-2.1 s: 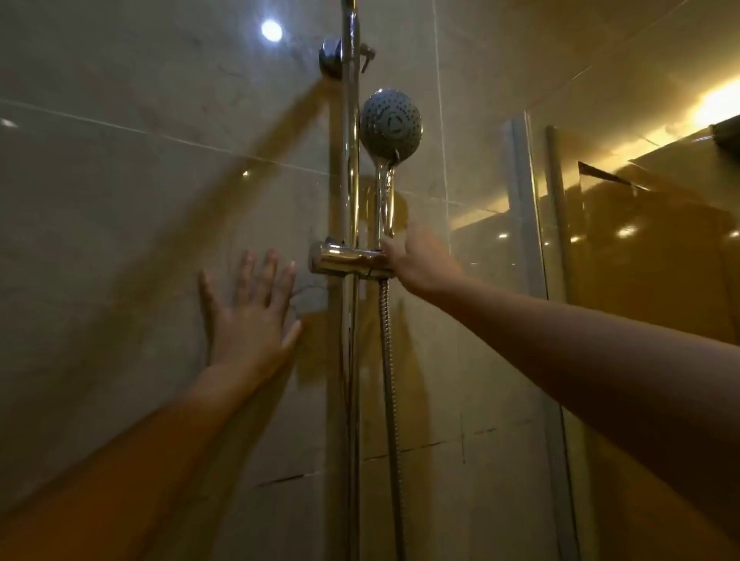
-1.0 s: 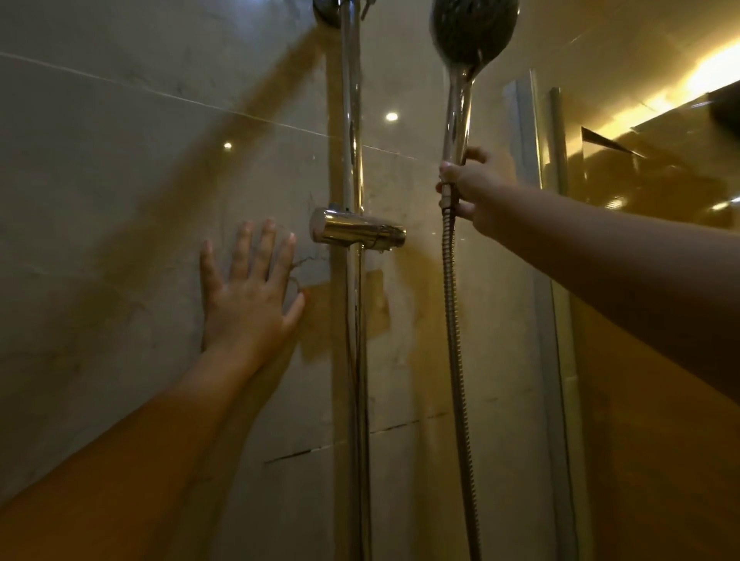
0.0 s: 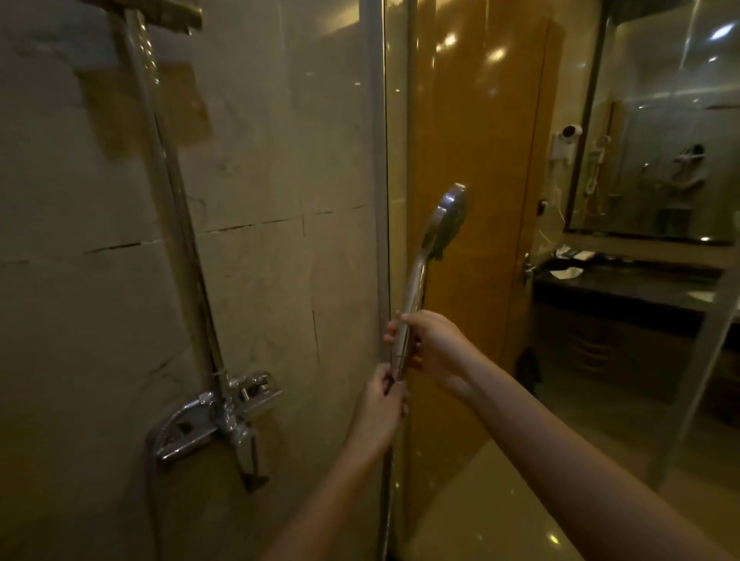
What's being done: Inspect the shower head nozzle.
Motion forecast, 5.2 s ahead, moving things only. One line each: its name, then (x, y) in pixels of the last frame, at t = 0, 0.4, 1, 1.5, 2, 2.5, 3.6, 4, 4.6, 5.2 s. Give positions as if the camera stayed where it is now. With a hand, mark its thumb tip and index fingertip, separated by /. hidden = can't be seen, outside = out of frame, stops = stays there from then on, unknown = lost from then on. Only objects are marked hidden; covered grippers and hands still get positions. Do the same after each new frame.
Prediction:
chrome handheld shower head: (423, 257) (477, 301) (498, 309) (483, 321) (477, 321) (475, 309) (504, 301) (510, 291) (521, 299) (499, 291)
flexible metal shower hose: (387, 509) outside outside outside outside outside outside outside outside outside
left hand: (407, 377)/(417, 373) (447, 399)/(460, 392) (463, 411)/(464, 434) (443, 420)/(442, 428) (447, 424)/(448, 427) (460, 413)/(466, 413) (479, 413)/(481, 409) (481, 405)/(486, 396) (488, 407)/(487, 402) (488, 410)/(485, 399)
right hand: (397, 315)/(390, 317) (425, 336)/(435, 351) (445, 355)/(468, 369) (423, 370)/(435, 376) (441, 374)/(440, 362) (460, 351)/(448, 338) (465, 343)/(464, 333) (491, 331)/(472, 323) (470, 334)/(485, 316) (478, 332)/(474, 318)

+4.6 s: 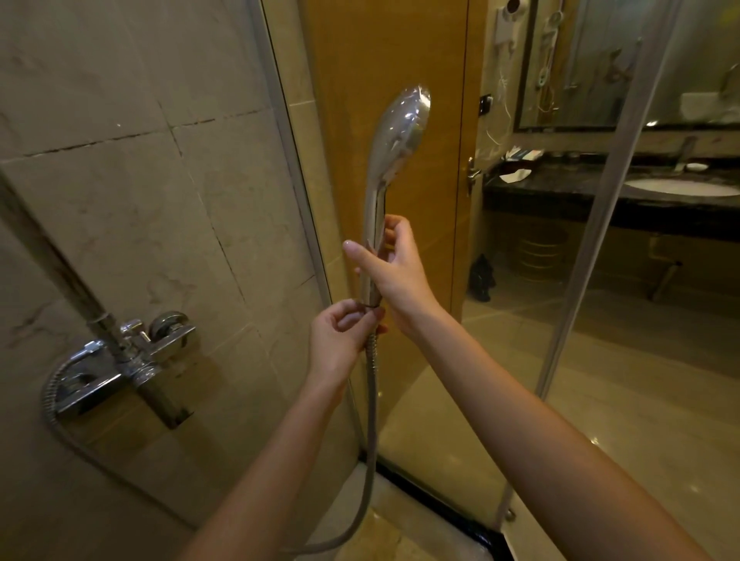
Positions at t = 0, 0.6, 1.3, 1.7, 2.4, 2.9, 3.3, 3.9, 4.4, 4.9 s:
chrome handheld shower head: (377, 189) (354, 183) (377, 183) (362, 190) (385, 178) (398, 185) (395, 184) (416, 195) (398, 201) (392, 211)
flexible metal shower hose: (365, 503) (362, 495) (371, 501) (365, 491) (377, 503) (375, 506) (382, 507) (378, 514) (388, 515) (376, 516)
left hand: (378, 311)/(378, 306) (375, 314)/(374, 304) (384, 313)/(380, 307) (380, 315)/(376, 304) (403, 311)/(398, 304) (409, 319)/(405, 311) (409, 323)/(408, 316) (406, 317)/(412, 311) (402, 329)/(418, 326) (403, 330)/(417, 332)
right hand: (339, 238)/(369, 219) (350, 234)/(357, 222) (353, 239)/(376, 210) (366, 240)/(369, 210) (393, 227)/(386, 212) (408, 225)/(383, 218) (377, 241)/(385, 213) (399, 236)/(392, 223) (396, 243)/(373, 220) (405, 209)/(369, 233)

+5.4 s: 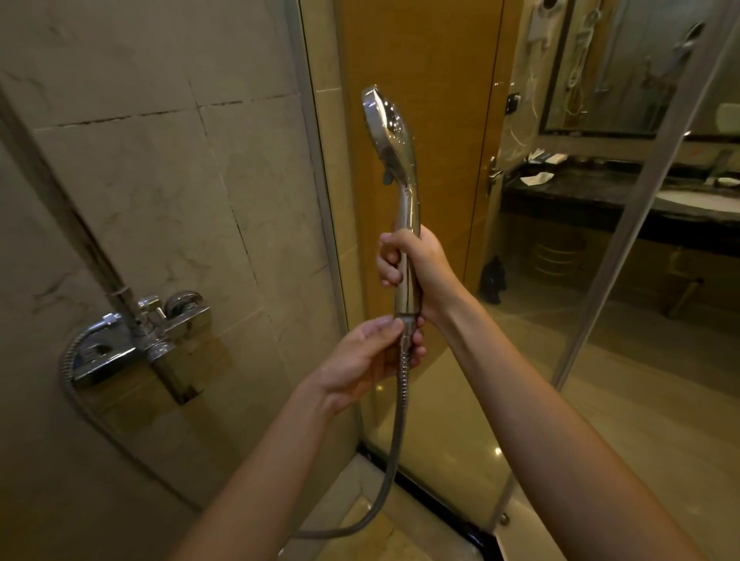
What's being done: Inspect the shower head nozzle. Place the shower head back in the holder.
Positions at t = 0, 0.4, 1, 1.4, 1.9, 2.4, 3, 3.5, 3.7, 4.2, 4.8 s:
chrome handheld shower head: (407, 190) (403, 188) (394, 179) (390, 174) (390, 169) (395, 165) (311, 195) outside outside outside outside
flexible metal shower hose: (380, 500) (361, 486) (364, 497) (359, 490) (367, 490) (360, 483) (315, 404) (196, 219) (155, 155) (50, 83) (39, 92)
left hand: (409, 323)/(424, 324) (402, 327)/(415, 323) (390, 316)/(400, 306) (383, 309)/(398, 303) (386, 306)/(400, 300) (383, 315)/(394, 303) (290, 207)/(288, 189) outside outside outside outside
right hand: (379, 234)/(387, 231) (374, 246)/(373, 220) (386, 221)/(367, 213) (395, 209)/(374, 207) (366, 203)/(376, 196) (409, 184)/(389, 168) (271, 236)/(283, 221) outside outside outside outside

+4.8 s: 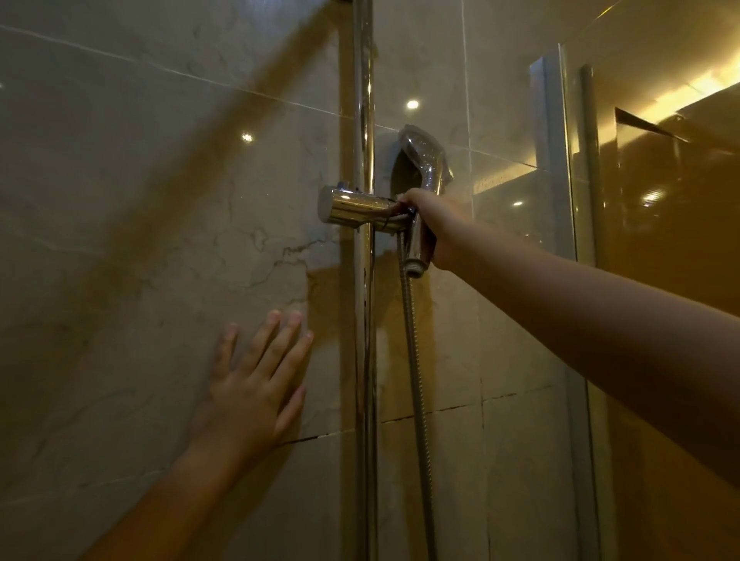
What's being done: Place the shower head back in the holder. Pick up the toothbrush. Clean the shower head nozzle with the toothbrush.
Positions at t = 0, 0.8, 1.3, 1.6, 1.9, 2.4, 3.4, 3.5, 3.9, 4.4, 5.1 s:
chrome handheld shower head: (430, 185) (464, 276) outside outside hidden hidden outside outside outside outside outside
flexible metal shower hose: (421, 428) outside stops
left hand: (300, 387)/(302, 333) (350, 393)/(338, 345) outside outside unknown
right hand: (397, 201)/(401, 211) (461, 283)/(436, 295) outside outside outside outside outside outside outside unknown

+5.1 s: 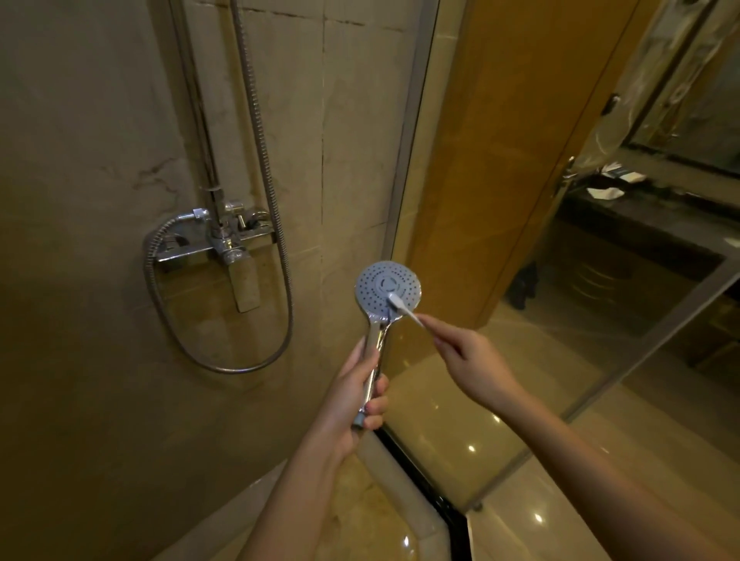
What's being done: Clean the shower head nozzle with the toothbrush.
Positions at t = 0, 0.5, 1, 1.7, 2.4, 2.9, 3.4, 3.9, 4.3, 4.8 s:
chrome handheld shower head: (379, 326) (359, 341) (335, 341) (329, 341) (325, 351) (325, 358) (332, 356) stops
white toothbrush: (417, 320) (397, 324) (379, 337) (372, 323) (371, 327) (368, 327) (375, 322) (370, 324) (377, 322) (377, 313)
left hand: (380, 350)/(383, 328) (367, 376)/(353, 339) (349, 380)/(333, 338) (346, 387)/(326, 338) (341, 398)/(317, 348) (338, 405)/(317, 354) (343, 404)/(321, 351) stops
right hand: (431, 340)/(408, 313) (407, 334)/(391, 325) (389, 341)/(380, 337) (380, 328)/(372, 325) (378, 333)/(370, 331) (376, 328)/(367, 328) (378, 325)/(370, 326) (373, 325)/(366, 324) (379, 326)/(375, 327) (376, 318)/(380, 339)

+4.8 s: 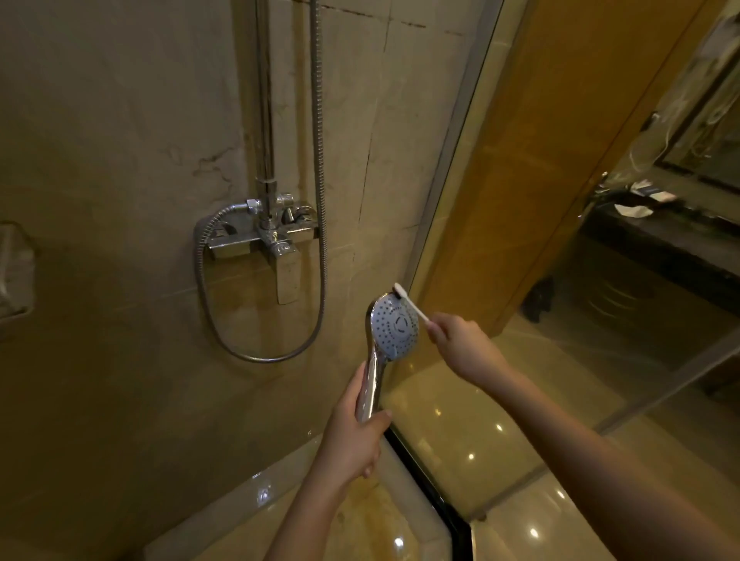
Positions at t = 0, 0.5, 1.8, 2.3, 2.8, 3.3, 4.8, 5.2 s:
chrome handheld shower head: (378, 359) (375, 354) (356, 357) (343, 355) (350, 356) (354, 355) (356, 357) (348, 361)
white toothbrush: (423, 317) (412, 324) (407, 339) (406, 351) (413, 339) (417, 328) (427, 331) (408, 353)
left hand: (386, 408)/(366, 353) (383, 403)/(365, 349) (371, 399)/(352, 353) (361, 398)/(350, 362) (365, 402)/(353, 361) (367, 407)/(349, 358) (368, 406)/(352, 361) (361, 404)/(347, 362)
right hand: (420, 322)/(424, 342) (411, 327)/(417, 351) (414, 338)/(423, 357) (407, 354)/(416, 375) (409, 346)/(422, 369) (414, 332)/(423, 355) (434, 334)/(441, 363) (413, 352)/(428, 379)

